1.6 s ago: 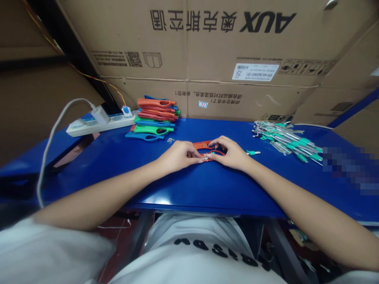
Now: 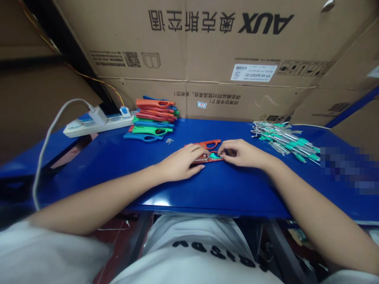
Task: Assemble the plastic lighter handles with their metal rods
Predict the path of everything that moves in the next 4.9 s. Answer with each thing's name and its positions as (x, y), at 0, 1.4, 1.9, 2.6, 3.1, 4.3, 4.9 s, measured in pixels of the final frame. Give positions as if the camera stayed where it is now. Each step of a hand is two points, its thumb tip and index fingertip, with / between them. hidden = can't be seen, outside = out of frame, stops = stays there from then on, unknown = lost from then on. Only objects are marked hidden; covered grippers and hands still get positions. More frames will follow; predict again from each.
orange lighter handle half: (208, 159) (208, 159) (210, 160) (208, 160) (208, 161) (207, 158) (208, 146)
orange lighter handle half: (205, 145) (205, 145) (204, 146) (206, 150) (207, 158) (207, 156) (208, 143)
metal rod with green collar: (224, 158) (222, 158) (227, 159) (235, 161) hidden hidden hidden
left hand: (203, 167)/(210, 158) (202, 163)/(215, 160) (202, 163)/(214, 162) (201, 156)/(206, 147) (199, 165)/(205, 156) (196, 160)/(200, 157) (197, 148)/(198, 144)
right hand: (222, 156)/(219, 158) (218, 159)/(219, 161) (220, 149)/(216, 147) (216, 149)/(214, 145) (215, 165)/(210, 154) (218, 160)/(213, 156) (222, 149)/(220, 147)

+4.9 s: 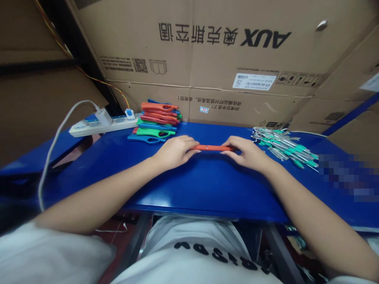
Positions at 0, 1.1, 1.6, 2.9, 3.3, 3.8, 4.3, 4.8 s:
orange lighter handle half: (210, 149) (206, 151) (209, 152) (208, 157) (208, 158) (205, 159) (205, 159) (205, 155)
orange lighter handle half: (210, 147) (206, 148) (209, 149) (208, 154) (208, 155) (205, 157) (205, 158) (206, 153)
metal rod with green collar: hidden hidden hidden hidden (223, 155) (220, 158) (220, 157) (240, 153)
left hand: (200, 151)/(200, 148) (207, 155)/(207, 149) (204, 155)/(208, 151) (205, 160)/(207, 155) (206, 161)/(209, 155) (205, 161)/(209, 158) (204, 165)/(212, 157) (195, 158)/(198, 151)
right hand: (223, 153)/(222, 151) (224, 149)/(223, 152) (222, 151)/(220, 151) (217, 157)/(216, 155) (220, 159)/(219, 158) (218, 160)/(219, 161) (218, 159)/(220, 161) (277, 158)/(282, 159)

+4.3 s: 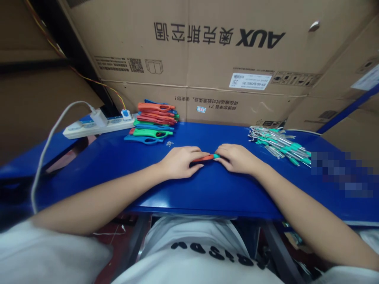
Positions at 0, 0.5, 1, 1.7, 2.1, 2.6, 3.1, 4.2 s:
orange lighter handle half: (203, 159) (203, 155) (206, 157) (206, 157) (203, 157) (194, 158) (202, 163) (209, 160)
orange lighter handle half: (203, 158) (203, 152) (206, 154) (206, 154) (203, 155) (194, 157) (202, 162) (209, 158)
metal rod with green collar: (217, 157) (238, 152) (241, 153) (240, 152) (238, 153) (240, 155) (243, 157) (254, 155)
small red-handled screwdriver: hidden hidden hidden (221, 177) (202, 170) (203, 152) (181, 143) (218, 137)
left hand: (202, 165)/(210, 156) (193, 158)/(195, 151) (197, 159)/(200, 152) (197, 159)/(202, 152) (198, 160)/(203, 153) (199, 160)/(201, 158) (201, 165)/(208, 162) (199, 151)/(200, 144)
right hand: (215, 159)/(218, 161) (274, 156)/(279, 158) unknown

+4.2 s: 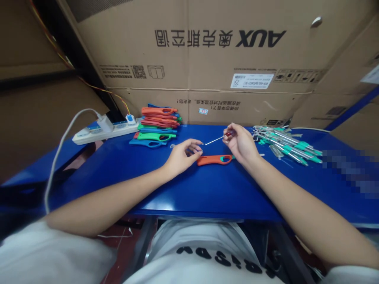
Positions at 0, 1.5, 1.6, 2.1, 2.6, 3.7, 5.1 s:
small red-handled screwdriver: (221, 138) (221, 140) (221, 140) (222, 140) (220, 142) (214, 144) (207, 147)
tiny screw: (204, 144) (204, 149) (204, 149) (205, 152) (205, 156) (209, 159) hidden
left hand: (202, 152)/(203, 146) (208, 154)/(206, 149) (208, 154)/(206, 151) (207, 155)/(206, 156) (207, 158)/(206, 160) (208, 167)/(209, 152) (208, 173)/(211, 167)
right hand: (229, 122)/(230, 128) (228, 124)/(229, 129) (227, 124)/(228, 130) (229, 120)/(231, 130) (223, 123)/(223, 131) (212, 142)/(210, 126) (208, 148)/(200, 135)

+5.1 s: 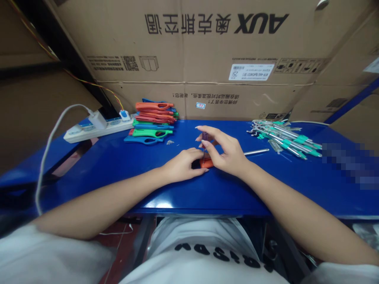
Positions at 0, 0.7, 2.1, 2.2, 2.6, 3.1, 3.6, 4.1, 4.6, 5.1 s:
right hand: (205, 144)/(196, 130) (203, 144)/(196, 134) (203, 146)/(198, 139) (205, 146)/(196, 137) (205, 144)/(196, 138) (207, 139)/(194, 130) (203, 143)/(195, 134) (203, 144)/(198, 139) (203, 145)/(199, 142) (203, 145)/(195, 140)

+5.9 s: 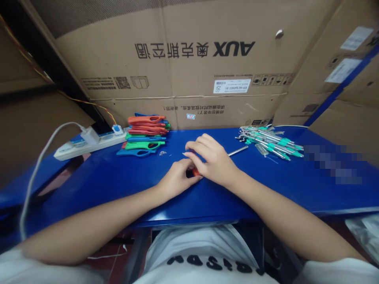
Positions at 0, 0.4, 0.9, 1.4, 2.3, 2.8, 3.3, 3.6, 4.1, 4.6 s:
orange lighter handle half: (196, 173) (200, 169) (192, 143) (193, 132) stops
orange lighter handle half: (196, 171) (200, 168) (192, 141) (193, 130) stops
metal rod with green collar: (237, 151) (239, 150) (218, 138) (217, 129) stops
small red-handled screwdriver: (192, 158) (198, 151) (240, 134) (236, 139) hidden hidden hidden hidden hidden hidden
orange lighter handle half: hidden hidden hidden hidden (156, 120) (191, 133) (223, 152) (220, 156) (208, 161) (208, 153)
orange lighter handle half: hidden hidden hidden hidden (156, 122) (192, 135) (222, 155) (220, 158) (208, 164) (207, 166)
metal rod with green collar: hidden hidden hidden hidden hidden hidden (274, 132) (272, 132) (258, 126) (263, 127)
left hand: (200, 176)/(199, 173) (198, 175)/(199, 168) (180, 147)/(186, 140) (182, 134)/(186, 131) (157, 123)/(154, 118) (188, 131)/(189, 131) (222, 156)/(224, 151) (219, 165)/(222, 146) (198, 168)/(195, 162) (198, 151)/(192, 154)
right hand: (187, 153)/(184, 153) (194, 142)/(192, 141) (242, 131)/(241, 131) (237, 142)/(236, 142) (254, 129)/(258, 129) (287, 128)/(298, 133) (270, 134)/(272, 136) (268, 138)/(271, 136) (258, 129)/(259, 128) (261, 129)/(263, 131)

